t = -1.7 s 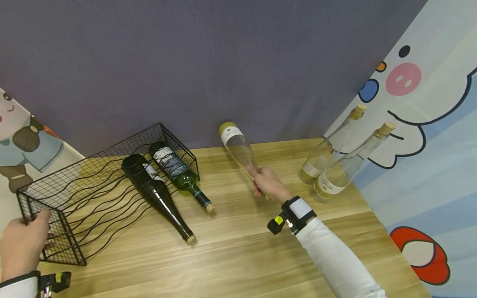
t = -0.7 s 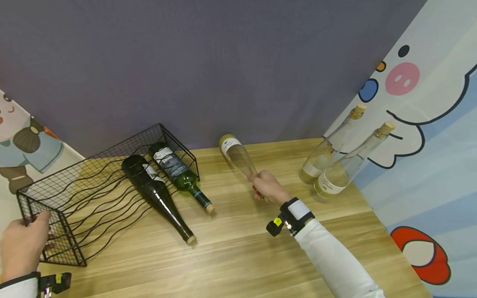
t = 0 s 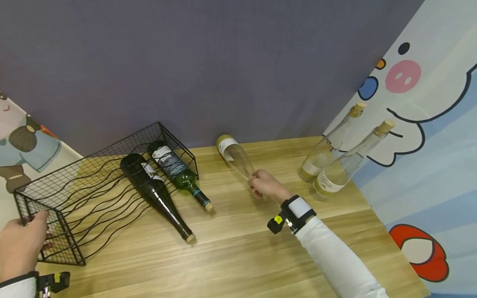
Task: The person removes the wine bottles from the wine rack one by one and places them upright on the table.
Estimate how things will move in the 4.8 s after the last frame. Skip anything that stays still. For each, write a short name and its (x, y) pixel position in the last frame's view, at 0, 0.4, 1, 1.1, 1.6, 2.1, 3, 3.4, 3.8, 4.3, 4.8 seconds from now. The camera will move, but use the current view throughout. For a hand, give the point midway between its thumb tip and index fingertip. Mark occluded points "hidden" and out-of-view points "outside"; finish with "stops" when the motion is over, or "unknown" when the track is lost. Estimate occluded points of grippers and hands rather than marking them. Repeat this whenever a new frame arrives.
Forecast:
clear glass wine bottle: (238, 161) (237, 159) (236, 153) (237, 152) (242, 149) (245, 150) (245, 153) (242, 157) (243, 154) (243, 155) (243, 163)
right hand: (251, 181) (252, 172) (258, 157) (260, 154) (273, 146) (284, 143) (254, 157) (239, 167) (240, 162) (240, 159) (240, 157)

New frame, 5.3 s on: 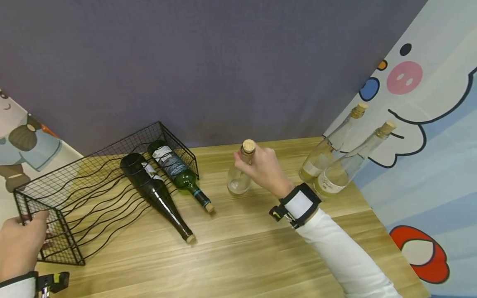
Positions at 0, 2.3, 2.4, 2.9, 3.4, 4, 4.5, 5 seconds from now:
clear glass wine bottle: (241, 174) (242, 181) (242, 181) (252, 181) (267, 181) (286, 179) (294, 177) (308, 180)
right hand: (240, 156) (238, 157) (239, 157) (252, 157) (272, 155) (294, 152) (304, 151) (324, 153)

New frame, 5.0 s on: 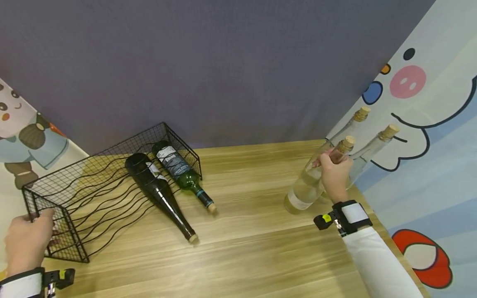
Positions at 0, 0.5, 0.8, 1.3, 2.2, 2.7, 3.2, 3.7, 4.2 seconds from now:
clear glass wine bottle: (311, 181) (330, 186) (336, 189) (346, 195) (354, 195) (353, 195) (345, 198) stops
right hand: (327, 155) (347, 159) (356, 163) (367, 167) (377, 167) (389, 159) (411, 136) (398, 117) (340, 89)

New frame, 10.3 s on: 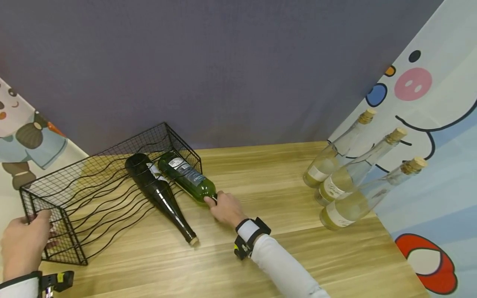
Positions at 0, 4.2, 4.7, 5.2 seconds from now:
green wine bottle with blue label: (195, 183) (235, 193) (238, 184) (236, 175)
right hand: (211, 203) (267, 209) (270, 200) (270, 192)

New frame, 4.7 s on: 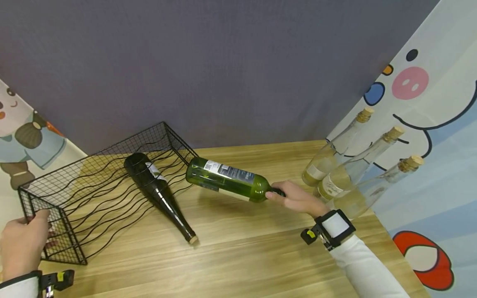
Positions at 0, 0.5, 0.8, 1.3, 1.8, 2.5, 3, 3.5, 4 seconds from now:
green wine bottle with blue label: (238, 183) (236, 174) (235, 168) (235, 158) (244, 150) (253, 150) (252, 156) (251, 161) (249, 165)
right hand: (269, 198) (269, 191) (268, 186) (265, 180) (270, 174) (271, 175) (269, 181) (266, 185) (265, 189)

